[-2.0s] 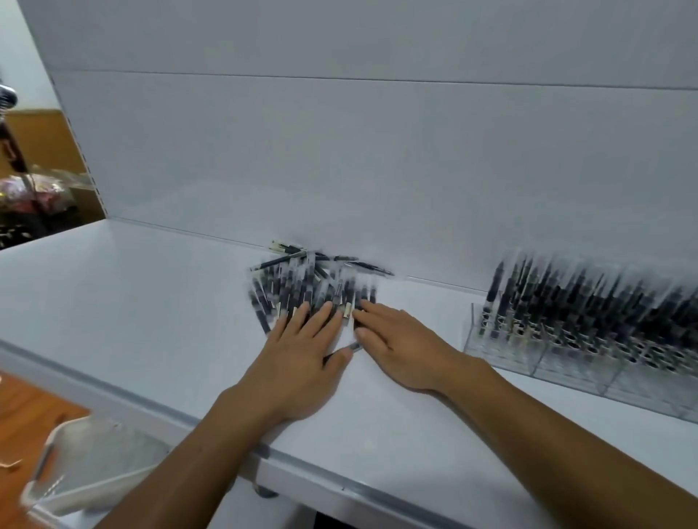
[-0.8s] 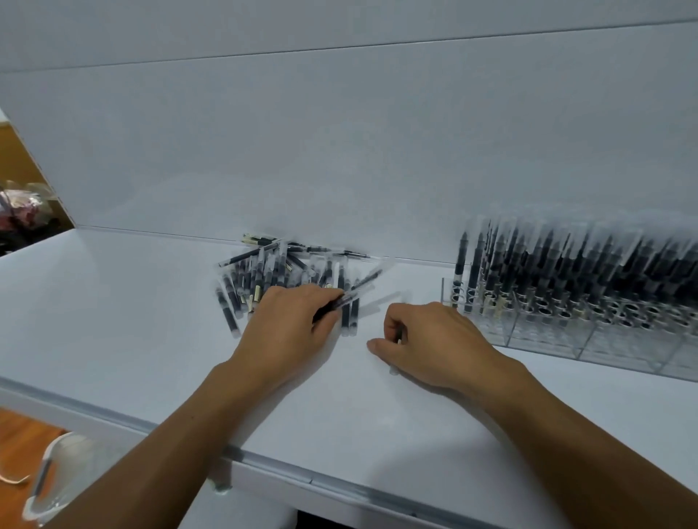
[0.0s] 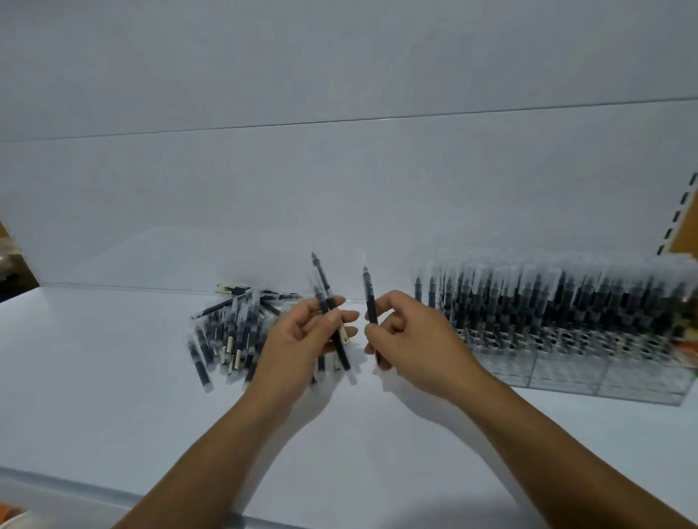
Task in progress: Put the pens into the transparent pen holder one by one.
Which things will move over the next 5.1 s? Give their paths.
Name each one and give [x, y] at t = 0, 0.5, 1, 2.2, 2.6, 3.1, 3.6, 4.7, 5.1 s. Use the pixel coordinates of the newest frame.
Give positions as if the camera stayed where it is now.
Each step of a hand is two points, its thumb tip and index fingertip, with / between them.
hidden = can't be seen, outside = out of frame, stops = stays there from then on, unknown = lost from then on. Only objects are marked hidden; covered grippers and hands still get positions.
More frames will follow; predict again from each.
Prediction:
black pen with clear cap: [371, 305] [541, 306] [598, 277] hidden hidden hidden hidden hidden hidden
black pen with clear cap: [329, 300] [503, 310] [527, 339] [546, 319] [625, 269] [577, 309] hidden hidden hidden
black pen with clear cap: [333, 327] [497, 345] [514, 362] [505, 350] [515, 348] [516, 347] [521, 350] [599, 308] hidden
left hand: [335, 312]/[343, 299] [507, 330]/[514, 317] [530, 350]/[544, 346] [529, 346]/[546, 344] [540, 345]/[544, 358] [541, 347]/[549, 355] [542, 352]/[556, 363] [524, 388]/[519, 346] [509, 361]/[506, 320]
right hand: [367, 324]/[368, 318] [528, 309]/[531, 318] [587, 277]/[590, 276] [547, 324]/[545, 330] [632, 257]/[629, 260] [568, 308]/[578, 310] [538, 336]/[530, 338] [587, 289]/[596, 296] [601, 297]/[603, 301]

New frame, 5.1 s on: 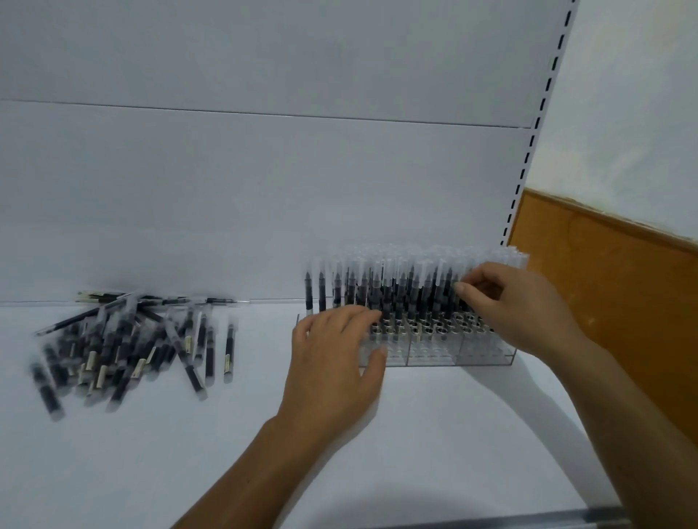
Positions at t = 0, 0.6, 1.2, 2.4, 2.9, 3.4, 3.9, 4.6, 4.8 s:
black pen with clear cap: [229, 349] [229, 349] [236, 366] [242, 327] [389, 303] [504, 291] [482, 275] [469, 300] hidden
black pen with clear cap: hidden hidden [177, 345] [204, 344] [329, 300] [451, 306] stops
black pen with clear cap: hidden hidden hidden [198, 344] [316, 301] [437, 309] [433, 313] stops
left hand: [384, 344]/[383, 308] [191, 373]/[189, 343] [161, 355]/[167, 336] [191, 345]/[193, 362] [317, 313]/[328, 309] [441, 324]/[450, 318] [436, 332]/[445, 323] stops
right hand: [454, 283]/[456, 286] [205, 388]/[208, 358] [213, 391]/[225, 390] [242, 354]/[236, 357] [383, 321]/[384, 304] [496, 298]/[494, 303] [478, 272]/[478, 281] [455, 301]/[462, 308] [468, 298]/[468, 308]

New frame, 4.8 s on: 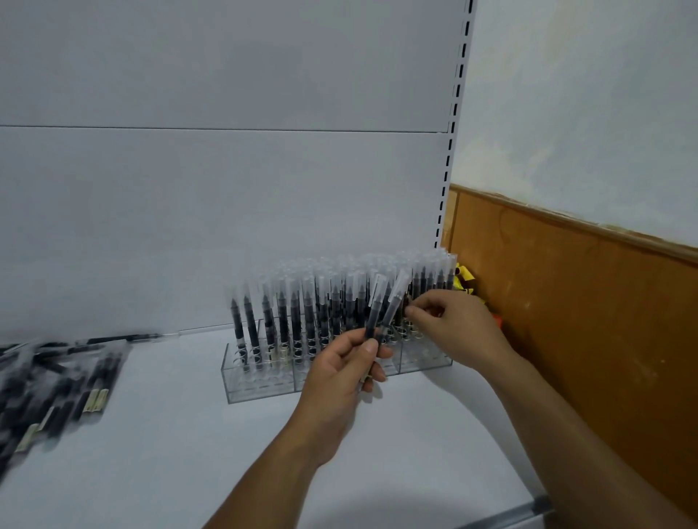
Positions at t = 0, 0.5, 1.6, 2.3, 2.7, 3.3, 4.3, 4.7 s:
black pen with clear cap: [387, 319] [414, 288] [413, 302] hidden hidden hidden hidden hidden
black pen with clear cap: [371, 327] [369, 327] [374, 327] [434, 283] [442, 277] [427, 303] hidden hidden
left hand: [375, 344]/[384, 335] [376, 343]/[385, 334] [377, 343]/[388, 334] [400, 355]/[401, 330] [390, 375]/[382, 337] [386, 377]/[381, 338] [57, 421]/[42, 381] [67, 429]/[64, 387]
right hand: [403, 304]/[405, 314] [421, 274]/[417, 287] [410, 293]/[415, 305] [447, 262]/[442, 269] [442, 258]/[443, 262] [418, 296]/[427, 297] [63, 426]/[60, 398] [70, 429]/[75, 411]

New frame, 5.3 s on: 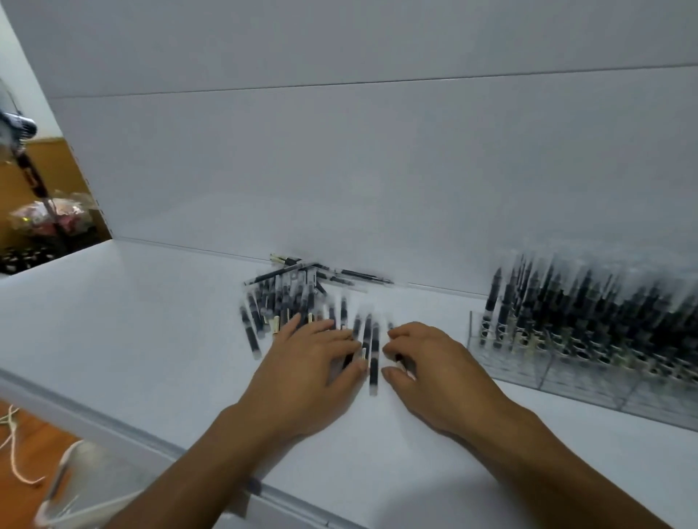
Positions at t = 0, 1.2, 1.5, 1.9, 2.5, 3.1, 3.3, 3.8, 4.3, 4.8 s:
black pen with clear cap: [394, 347] [406, 368] [412, 336] [514, 342] outside outside outside outside hidden hidden
black pen with clear cap: hidden [356, 333] [377, 294] [474, 290] outside outside outside outside outside [566, 287]
black pen with clear cap: hidden [342, 341] [362, 314] [460, 316] outside outside outside outside [695, 386] [468, 326]
left hand: [368, 356]/[369, 341] [357, 326]/[344, 333] [378, 298]/[362, 313] [473, 300]/[483, 297] outside outside outside outside outside [483, 324]/[489, 308]
right hand: [379, 360]/[375, 343] [397, 357]/[393, 365] [401, 333]/[399, 337] [501, 336]/[507, 314] outside outside outside outside outside [563, 284]/[572, 293]

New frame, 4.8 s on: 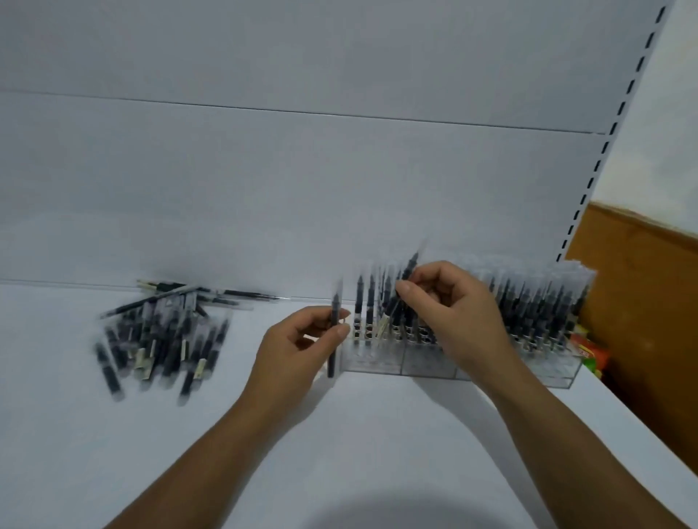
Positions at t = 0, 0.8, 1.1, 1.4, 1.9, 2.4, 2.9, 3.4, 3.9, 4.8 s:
black pen with clear cap: [401, 287] [361, 315] hidden hidden hidden hidden hidden hidden hidden hidden
black pen with clear cap: [334, 329] [332, 333] [334, 336] [354, 307] [379, 296] [376, 310] hidden hidden hidden hidden
black pen with clear cap: [267, 369] [267, 369] [267, 369] [267, 369] [267, 369] [267, 369] [267, 369] [272, 381] [292, 380] [406, 312]
black pen with clear cap: hidden hidden hidden hidden hidden hidden hidden [222, 344] [260, 342] [357, 298]
black pen with clear cap: hidden hidden hidden hidden hidden hidden hidden hidden [242, 353] [351, 323]
left hand: [347, 325]/[349, 311] [340, 332]/[338, 320] [344, 334]/[344, 322] [352, 342]/[348, 318] [359, 361]/[347, 312] [357, 361]/[345, 309] [226, 324]/[226, 314] [229, 344]/[197, 337] [254, 346]/[235, 344] [360, 316]/[362, 311]
right hand: [399, 285]/[405, 291] [354, 308]/[364, 314] [346, 304]/[349, 306] [361, 283]/[364, 282] [384, 259]/[389, 263] [372, 292]/[383, 296] [275, 368]/[274, 370] [252, 380]/[260, 386] [282, 384]/[286, 381] [397, 310]/[400, 309]

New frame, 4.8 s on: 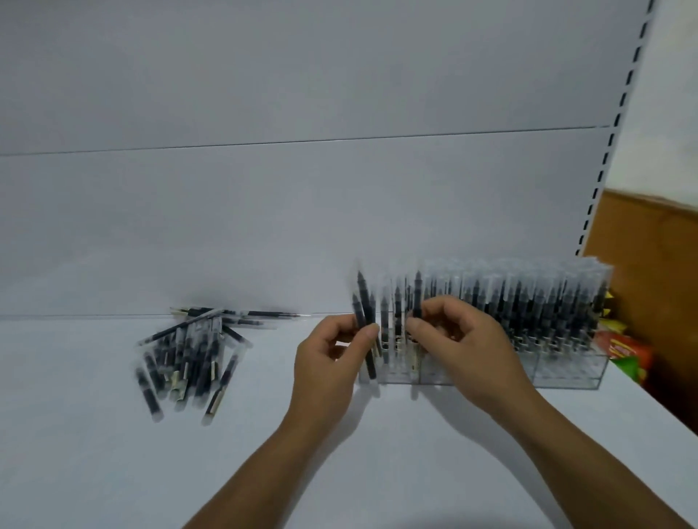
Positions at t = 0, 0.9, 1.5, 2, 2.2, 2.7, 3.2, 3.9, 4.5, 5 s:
black pen with clear cap: [417, 322] [403, 305] hidden hidden hidden hidden hidden hidden hidden hidden
black pen with clear cap: [369, 311] [381, 334] [386, 336] [412, 307] [422, 290] [416, 313] hidden hidden hidden hidden
black pen with clear cap: [364, 336] [373, 358] [377, 360] [377, 358] [377, 358] [379, 359] [397, 328] [425, 314] hidden hidden
pile of black pens: [191, 358] [191, 358] [191, 358] [191, 358] [191, 358] [191, 358] [191, 358] [191, 358] [191, 358] [180, 347]
left hand: [373, 329]/[374, 324] [383, 352]/[383, 348] [386, 357]/[387, 351] [387, 357]/[387, 352] [387, 358]/[387, 354] [389, 358]/[388, 354] [389, 356]/[383, 338] [393, 358]/[370, 320] [354, 333]/[345, 313] [229, 371]/[206, 337]
right hand: [407, 320]/[409, 320] [398, 301]/[401, 297] [402, 305]/[399, 314] [420, 274]/[422, 274] [426, 260]/[430, 262] [415, 295]/[422, 299] [401, 309]/[406, 309] [421, 301]/[434, 305] [381, 345]/[387, 353] [214, 325]/[224, 305]

